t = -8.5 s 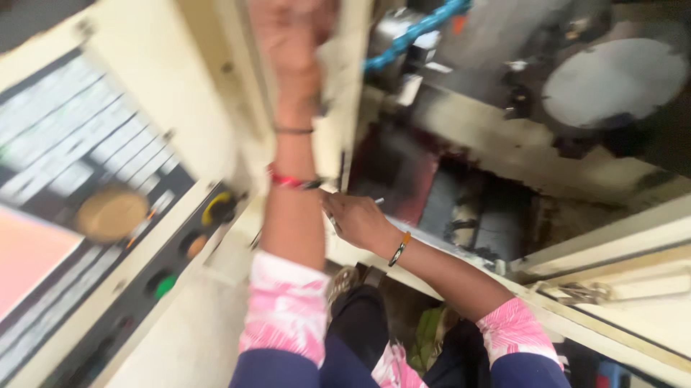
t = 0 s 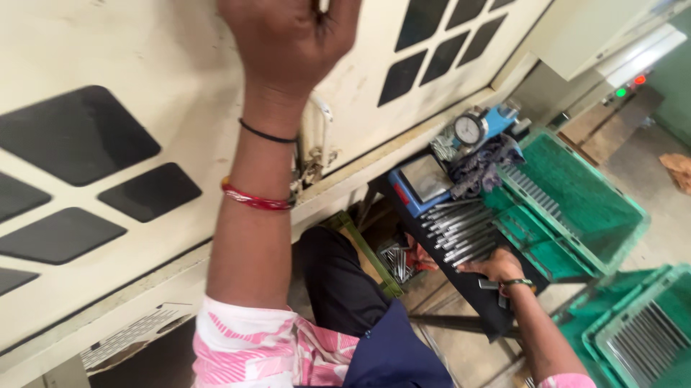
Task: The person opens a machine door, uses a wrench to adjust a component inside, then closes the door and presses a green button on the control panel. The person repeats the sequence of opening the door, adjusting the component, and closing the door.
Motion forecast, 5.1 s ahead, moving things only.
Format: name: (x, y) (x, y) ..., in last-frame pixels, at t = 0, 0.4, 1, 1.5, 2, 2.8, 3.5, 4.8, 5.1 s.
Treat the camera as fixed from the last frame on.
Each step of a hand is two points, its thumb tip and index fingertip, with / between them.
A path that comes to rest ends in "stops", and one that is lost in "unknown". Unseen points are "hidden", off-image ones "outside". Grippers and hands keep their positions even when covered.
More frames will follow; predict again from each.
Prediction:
steel rod: hidden (487, 248) (485, 244) (414, 210) (284, 81) (286, 87) (291, 75) stops
right hand: (461, 270)/(480, 263) (463, 262)/(496, 244) (463, 248)/(502, 218) (411, 193)/(411, 195) (267, 35)/(258, 46) (273, 56)/(274, 83) (259, 63)/(256, 70) (265, 81)/(266, 77) (255, 79)/(259, 67)

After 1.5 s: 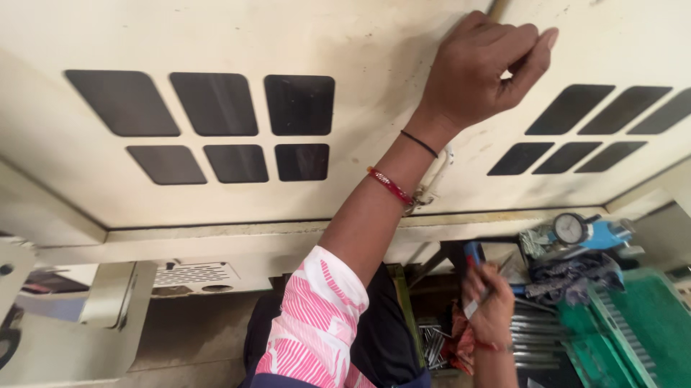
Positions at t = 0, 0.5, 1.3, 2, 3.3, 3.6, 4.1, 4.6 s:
steel rod: (488, 287) (447, 124) (442, 130) (451, 123) (447, 123) (448, 126) stops
left hand: (555, 38)/(519, 65) (541, 55)/(513, 44) (541, 82)/(480, 70) (533, 47)/(484, 72) (536, 40)/(486, 66) (551, 47)/(480, 73) (549, 34)/(488, 72) (549, 35)/(488, 73)
right hand: (492, 269)/(491, 271) (455, 89)/(441, 93) (447, 104)/(433, 124) (432, 105)/(426, 110) (421, 119)/(425, 117) (417, 116)/(425, 109) (416, 114)/(427, 108) (413, 116)/(422, 113)

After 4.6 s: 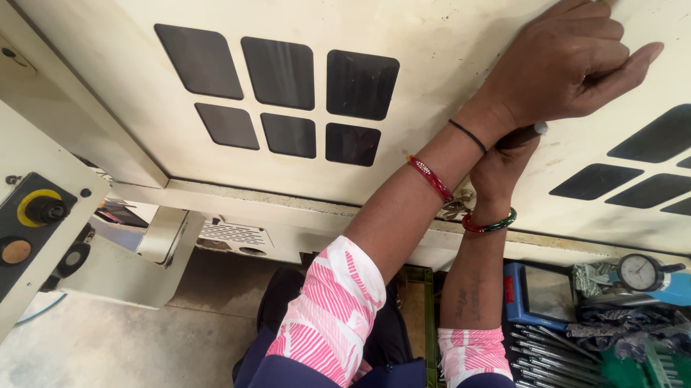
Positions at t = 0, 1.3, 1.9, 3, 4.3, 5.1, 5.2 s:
left hand: (671, 47)/(581, 82) (639, 60)/(601, 69) (559, 70)/(544, 16) (577, 109)/(549, 46) (566, 104)/(545, 44) (565, 105)/(550, 43) (566, 105)/(551, 43)
right hand: (481, 118)/(491, 116) (475, 115)/(493, 106) (469, 104)/(493, 90) (458, 120)/(514, 90) (460, 116)/(506, 87) (458, 116)/(510, 88) (459, 116)/(513, 86)

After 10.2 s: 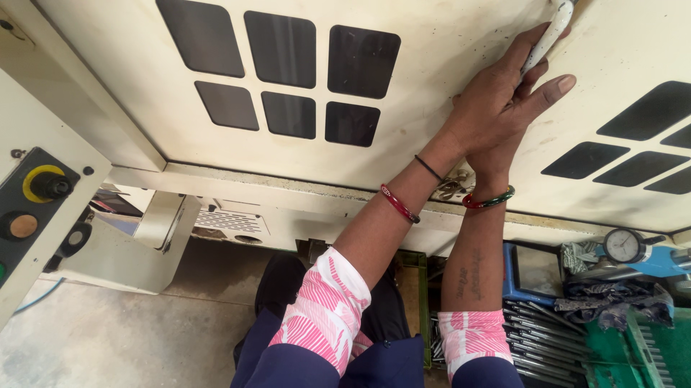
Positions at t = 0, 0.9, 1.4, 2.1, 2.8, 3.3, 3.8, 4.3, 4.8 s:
left hand: (567, 90)/(553, 25) (568, 90)/(552, 27) (568, 91)/(554, 28) (569, 89)/(557, 30) (570, 90)/(561, 37) (571, 91)/(563, 38) (571, 91)/(563, 39) (570, 90)/(563, 42) (572, 89)/(560, 44)
right hand: (456, 101)/(514, 70) (455, 102)/(514, 70) (456, 102)/(504, 72) (456, 102)/(496, 77) (458, 101)/(506, 75) (459, 101)/(505, 76) (460, 101)/(512, 75) (460, 102)/(507, 77) (459, 103)/(506, 78)

